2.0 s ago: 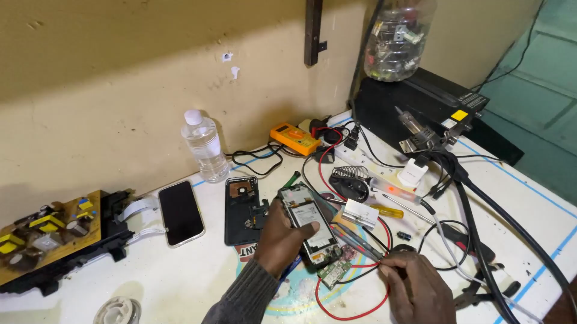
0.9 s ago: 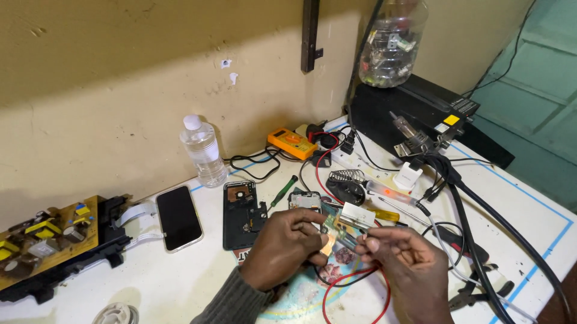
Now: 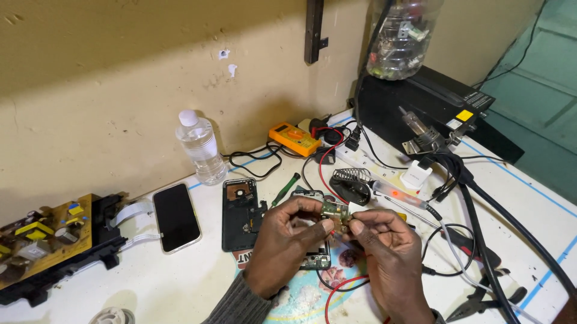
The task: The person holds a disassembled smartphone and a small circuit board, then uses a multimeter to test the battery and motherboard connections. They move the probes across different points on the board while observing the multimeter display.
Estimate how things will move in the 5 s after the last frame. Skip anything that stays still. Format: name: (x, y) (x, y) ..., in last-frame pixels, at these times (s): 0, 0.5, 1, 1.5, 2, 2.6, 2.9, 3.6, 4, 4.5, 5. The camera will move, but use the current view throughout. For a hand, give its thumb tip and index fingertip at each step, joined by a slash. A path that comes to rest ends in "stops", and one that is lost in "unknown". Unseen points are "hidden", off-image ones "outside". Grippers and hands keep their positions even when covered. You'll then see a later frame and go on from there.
small green circuit board: (334, 216) (327, 221) (327, 227) (325, 222) (329, 227) (320, 215) (336, 219) (341, 220) (345, 223) (349, 226) (355, 230)
left hand: (334, 225)/(328, 214) (330, 226)/(326, 213) (334, 230)/(333, 218) (328, 219)/(325, 201) (321, 208)/(330, 205) (318, 216)/(317, 198) (330, 220)/(326, 211) (342, 233)/(338, 214) (348, 238)/(345, 215) (348, 240)/(352, 219) (353, 242)/(358, 221)
right hand: (356, 226)/(358, 216) (356, 228)/(358, 213) (352, 232)/(354, 221) (347, 235)/(349, 225) (346, 238)/(349, 225) (355, 233)/(357, 223) (347, 235)/(350, 226) (353, 235)/(355, 225) (355, 238)/(358, 229) (356, 238)/(363, 231) (358, 241)/(369, 234)

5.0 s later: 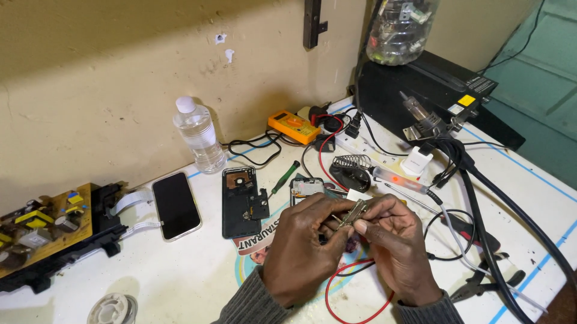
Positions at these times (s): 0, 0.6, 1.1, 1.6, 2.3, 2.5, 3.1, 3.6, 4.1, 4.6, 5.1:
opened smartphone with white battery: (307, 189) (307, 189) (307, 189) (307, 189) (307, 189) (307, 218) (314, 220) (334, 249) (331, 254) stops
left hand: (353, 225)/(358, 204) (359, 236)/(361, 218) (347, 215)/(346, 203) (349, 221)/(349, 216) (288, 197)/(292, 202) (321, 219)/(296, 191) (320, 215)/(295, 168) (340, 240)/(328, 203) (340, 211)/(342, 206) (330, 205)/(335, 205) (339, 207)/(332, 202)
right hand: (358, 225)/(369, 218) (360, 228)/(375, 216) (357, 222)/(366, 210) (353, 227)/(350, 204) (363, 222)/(364, 198) (359, 220)/(362, 197) (366, 220)/(373, 201) (366, 218)/(374, 199) (363, 223)/(368, 198) (364, 222)/(367, 201) (369, 216)/(377, 203)

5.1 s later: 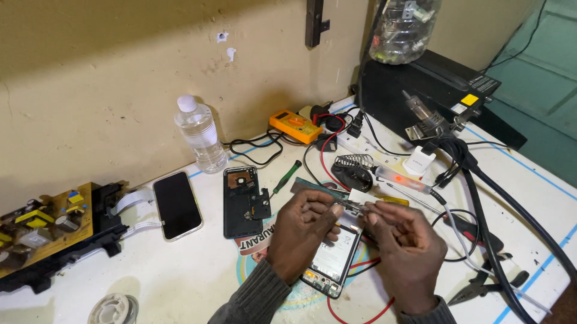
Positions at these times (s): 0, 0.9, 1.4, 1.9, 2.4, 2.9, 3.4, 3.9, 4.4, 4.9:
small green circuit board: (350, 207) (352, 207) (338, 199) (348, 215) (348, 217) (349, 214) (350, 217) (349, 218) stops
left hand: (341, 207)/(334, 202) (339, 206)/(342, 206) (332, 203)/(331, 201) (339, 216)/(344, 205) (338, 218)/(344, 209) (341, 216)/(346, 204) (338, 217)/(351, 203) (328, 212)/(346, 200) (331, 207)/(337, 201) (333, 212)/(341, 205)
right hand: (371, 217)/(379, 204) (370, 219)/(376, 203) (355, 238)/(355, 224) (357, 236)/(357, 232) (367, 229)/(367, 224) (360, 221)/(360, 213) (363, 221)/(362, 212) (359, 221)/(362, 214) (363, 219)/(361, 214) (356, 225)/(359, 216)

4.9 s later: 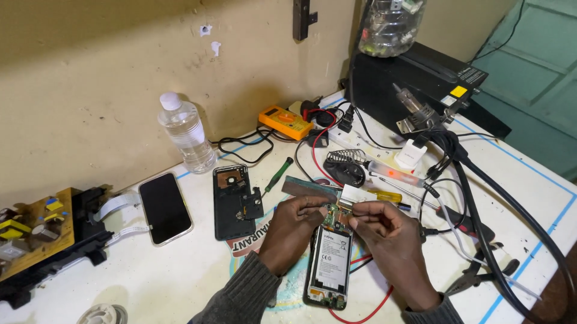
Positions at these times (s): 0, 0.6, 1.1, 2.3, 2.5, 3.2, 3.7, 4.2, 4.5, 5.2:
opened smartphone with white battery: (332, 257) (339, 258) (337, 264) (343, 267) (343, 268) (344, 243) (347, 243) (346, 247) (345, 248) (350, 253)
small green circuit board: (339, 218) (346, 217) (348, 223) (348, 227) (348, 227) (346, 211) (348, 213) (347, 213) (344, 212) (352, 216)
left hand: (326, 209)/(334, 201) (332, 208)/(340, 200) (340, 225)/(344, 204) (338, 216)/(341, 212) (341, 218)/(342, 216) (347, 210)/(342, 211) (352, 210)/(344, 213) (351, 211)/(346, 215) (346, 212)/(344, 208) (337, 206)/(346, 212)
right hand: (350, 221)/(352, 212) (343, 225)/(350, 207) (349, 225)/(357, 213) (359, 225)/(361, 213) (359, 226)/(361, 214) (365, 224)/(359, 214) (367, 223)/(362, 217) (362, 224)/(364, 222) (365, 222)/(358, 218) (362, 223)/(371, 231)

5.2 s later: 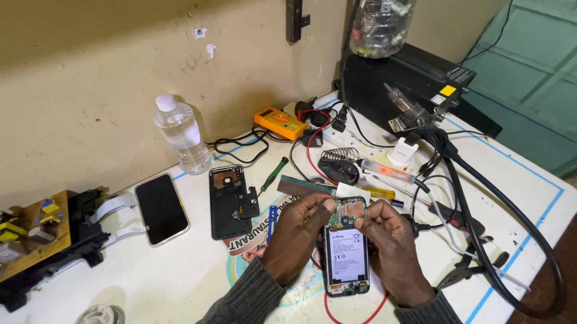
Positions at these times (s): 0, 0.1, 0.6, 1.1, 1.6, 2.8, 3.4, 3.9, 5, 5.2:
opened smartphone with white battery: (345, 247) (346, 246) (348, 243) (354, 238) (335, 216) (348, 230) (348, 230) (348, 229) (367, 215) (396, 207)
small green circuit board: (346, 212) (346, 211) (347, 209) (353, 202) (317, 184) (334, 195) (336, 196) (335, 194) (336, 195) (361, 189)
thin black charging cable: (426, 167) (426, 167) (426, 167) (426, 167) (426, 167) (433, 166) (434, 167) (440, 167) (467, 169) (456, 171)
left hand: (332, 202)/(340, 207) (342, 209)/(342, 199) (336, 227)/(344, 198) (353, 235)/(352, 210) (323, 202)/(319, 198) (350, 228)/(336, 200) (351, 229)/(336, 200) (351, 227)/(336, 198) (371, 219)/(355, 209) (405, 208)/(353, 202)
right hand: (356, 219)/(365, 226) (357, 218)/(365, 224) (360, 218)/(369, 221) (367, 214)/(377, 214) (396, 212)/(392, 205) (439, 164)/(434, 164) (434, 168)/(434, 171) (444, 172)/(439, 167) (467, 172)/(474, 170) (455, 176)/(458, 170)

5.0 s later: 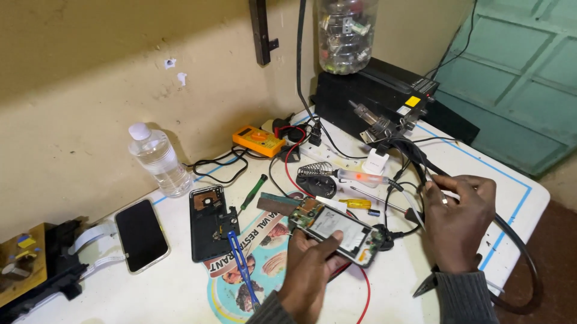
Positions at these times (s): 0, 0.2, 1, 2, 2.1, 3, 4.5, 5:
opened smartphone with white battery: (336, 231) (365, 221) (339, 210) (335, 207) (335, 208) (334, 208) (330, 218) (330, 218)
small green circuit board: (306, 213) (332, 205) (308, 208) (305, 208) (305, 209) (304, 211) (306, 230) (306, 230)
thin black charging cable: (426, 181) (417, 183) (390, 200) (384, 204) (383, 204) (385, 203) (372, 196) (372, 196)
left hand: (339, 236)/(326, 226) (371, 222)/(327, 218) (343, 212)/(324, 209) (337, 210)/(326, 212) (337, 209)/(330, 221) (341, 211)/(321, 207) (256, 182)/(255, 177) (263, 142)/(232, 143)
right hand: (428, 183)/(434, 181) (418, 187)/(420, 181) (397, 197)/(398, 192) (391, 202)/(396, 196) (391, 202)/(396, 196) (388, 203)/(402, 202) (412, 233)/(417, 229) (355, 263)/(351, 258)

